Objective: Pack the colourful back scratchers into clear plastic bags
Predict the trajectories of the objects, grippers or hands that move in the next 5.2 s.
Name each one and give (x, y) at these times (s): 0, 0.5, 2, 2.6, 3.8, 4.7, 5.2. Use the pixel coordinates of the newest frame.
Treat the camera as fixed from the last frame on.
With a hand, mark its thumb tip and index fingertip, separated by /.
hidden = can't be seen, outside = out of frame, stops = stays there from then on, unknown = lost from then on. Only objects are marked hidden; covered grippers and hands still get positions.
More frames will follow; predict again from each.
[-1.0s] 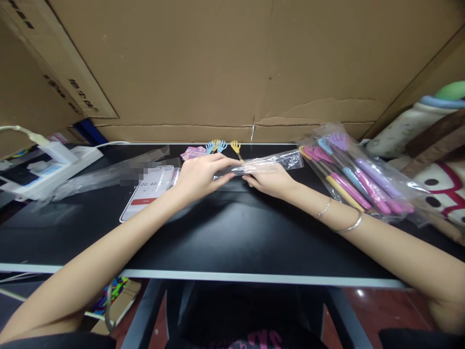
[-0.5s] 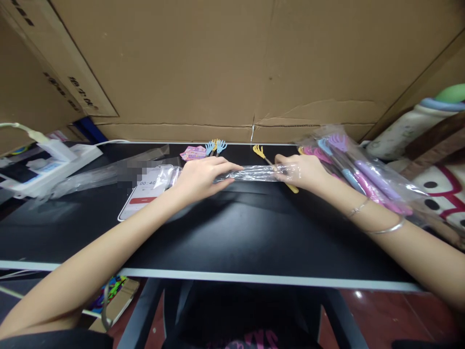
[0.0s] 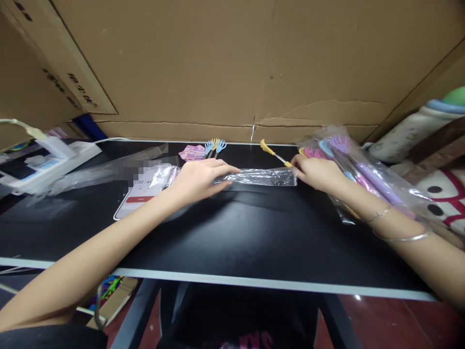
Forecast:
yellow back scratcher: (288, 164) (295, 162) (312, 179) (308, 182) (284, 187) (280, 187) (275, 188)
clear plastic bag: (231, 176) (230, 180) (232, 179) (233, 180) (237, 183) (237, 185) (235, 186)
left hand: (230, 179)/(237, 172) (230, 183)/(236, 174) (230, 182)/(235, 174) (231, 184)/(237, 176) (233, 190)/(239, 175) (236, 191)/(242, 178) (237, 193)/(243, 179)
right hand: (291, 167)/(293, 168) (300, 163)/(297, 165) (312, 184)/(311, 182) (307, 186)/(304, 188) (285, 192)/(280, 187) (282, 192)/(283, 187) (278, 194)/(281, 188)

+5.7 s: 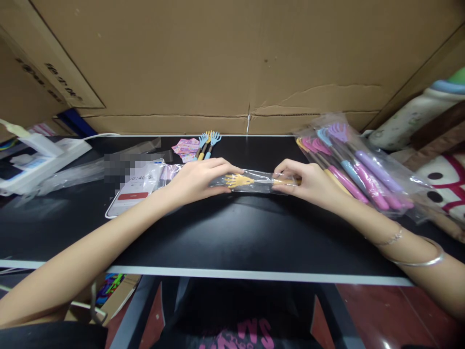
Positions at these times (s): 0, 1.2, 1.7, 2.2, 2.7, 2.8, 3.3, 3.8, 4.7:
yellow back scratcher: (270, 181) (265, 185) (270, 179) (269, 177) (266, 178) (266, 178) (263, 182) (262, 180) (264, 168)
clear plastic bag: (230, 180) (230, 182) (227, 174) (226, 174) (228, 176) (228, 176) (230, 178) (232, 179) (238, 169)
left hand: (232, 188)/(239, 172) (238, 192)/(241, 177) (230, 183)/(235, 161) (231, 184)/(236, 164) (231, 185)/(240, 166) (231, 184)/(240, 165) (229, 184)/(237, 168) (229, 185)/(238, 170) (225, 185)/(231, 153)
right hand: (273, 187)/(277, 181) (267, 191)/(272, 186) (274, 184)/(276, 175) (276, 183)/(276, 177) (272, 184)/(271, 178) (272, 183)/(271, 177) (276, 193)/(270, 178) (275, 188)/(272, 175) (292, 164)/(291, 149)

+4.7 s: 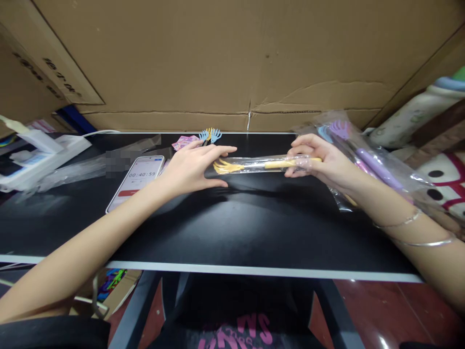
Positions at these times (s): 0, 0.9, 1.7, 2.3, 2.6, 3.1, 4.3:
yellow back scratcher: (264, 166) (264, 166) (263, 159) (252, 163) (260, 157) (257, 160) (249, 162)
left hand: (226, 182)/(232, 150) (226, 175)/(231, 159) (222, 175)/(235, 154) (223, 173)/(234, 156) (222, 165)/(225, 148) (222, 165)/(222, 155) (221, 165)/(220, 160)
right hand: (293, 161)/(293, 147) (292, 165)/(298, 153) (297, 155)/(298, 138) (299, 152)/(289, 139) (305, 147)/(302, 138) (300, 151)/(295, 140) (302, 151)/(298, 141)

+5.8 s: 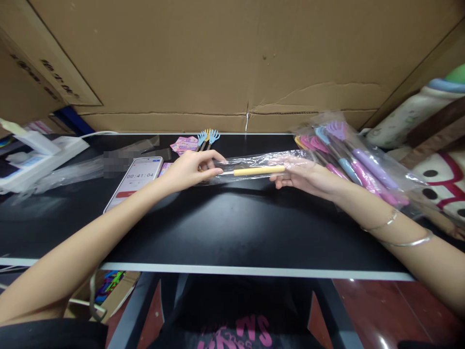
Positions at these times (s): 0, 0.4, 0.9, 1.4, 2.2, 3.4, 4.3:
yellow back scratcher: (235, 173) (235, 172) (235, 173) (234, 174) (233, 175) (230, 165) (230, 160)
left hand: (223, 171)/(223, 166) (223, 171)/(223, 166) (225, 174)/(226, 170) (226, 176)/(227, 170) (224, 175)/(224, 169) (222, 168)/(221, 162) (224, 155)/(224, 154)
right hand: (284, 166)/(274, 168) (283, 167)/(270, 164) (280, 168)/(272, 165) (280, 174)/(268, 170) (277, 173)/(265, 171) (278, 173)/(272, 155) (274, 186)/(271, 180)

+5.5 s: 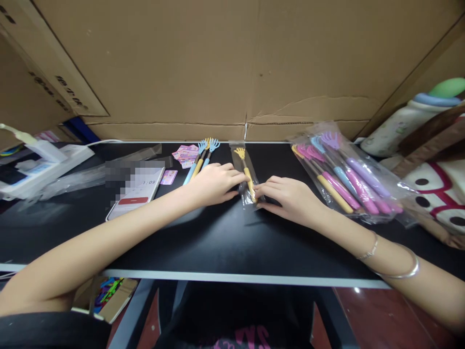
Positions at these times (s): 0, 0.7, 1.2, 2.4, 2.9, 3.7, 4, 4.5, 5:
left hand: (235, 190)/(245, 180) (231, 204)/(246, 188) (234, 207)/(243, 185) (244, 202)/(240, 201) (243, 199)/(240, 201) (243, 200)/(238, 192) (244, 199)/(242, 195) (237, 202)/(243, 198) (232, 203)/(244, 199)
right hand: (258, 202)/(257, 200) (259, 202)/(253, 198) (258, 203)/(251, 199) (257, 201)/(256, 205) (256, 197)/(258, 199) (257, 201)/(260, 189) (259, 199)/(255, 196) stops

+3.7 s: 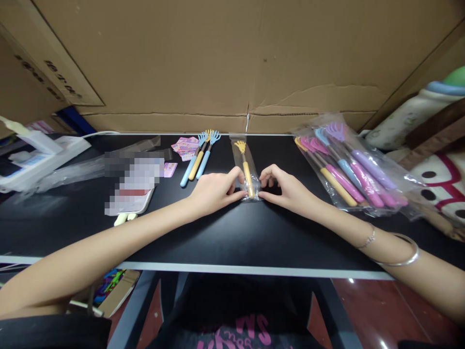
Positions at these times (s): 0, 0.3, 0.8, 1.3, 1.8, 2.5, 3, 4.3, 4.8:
left hand: (244, 193)/(239, 185) (245, 192)/(244, 188) (239, 195)/(245, 191) (234, 196)/(245, 192) (233, 206)/(247, 193) (230, 204)/(247, 191) (229, 201)/(247, 192) (231, 217)/(244, 190) (231, 217)/(244, 190)
right hand: (259, 194)/(262, 182) (261, 192)/(257, 189) (265, 193)/(256, 190) (267, 192)/(253, 191) (267, 198)/(251, 191) (267, 205)/(252, 189) (267, 204)/(251, 190) (266, 203)/(255, 195) (273, 215)/(253, 195)

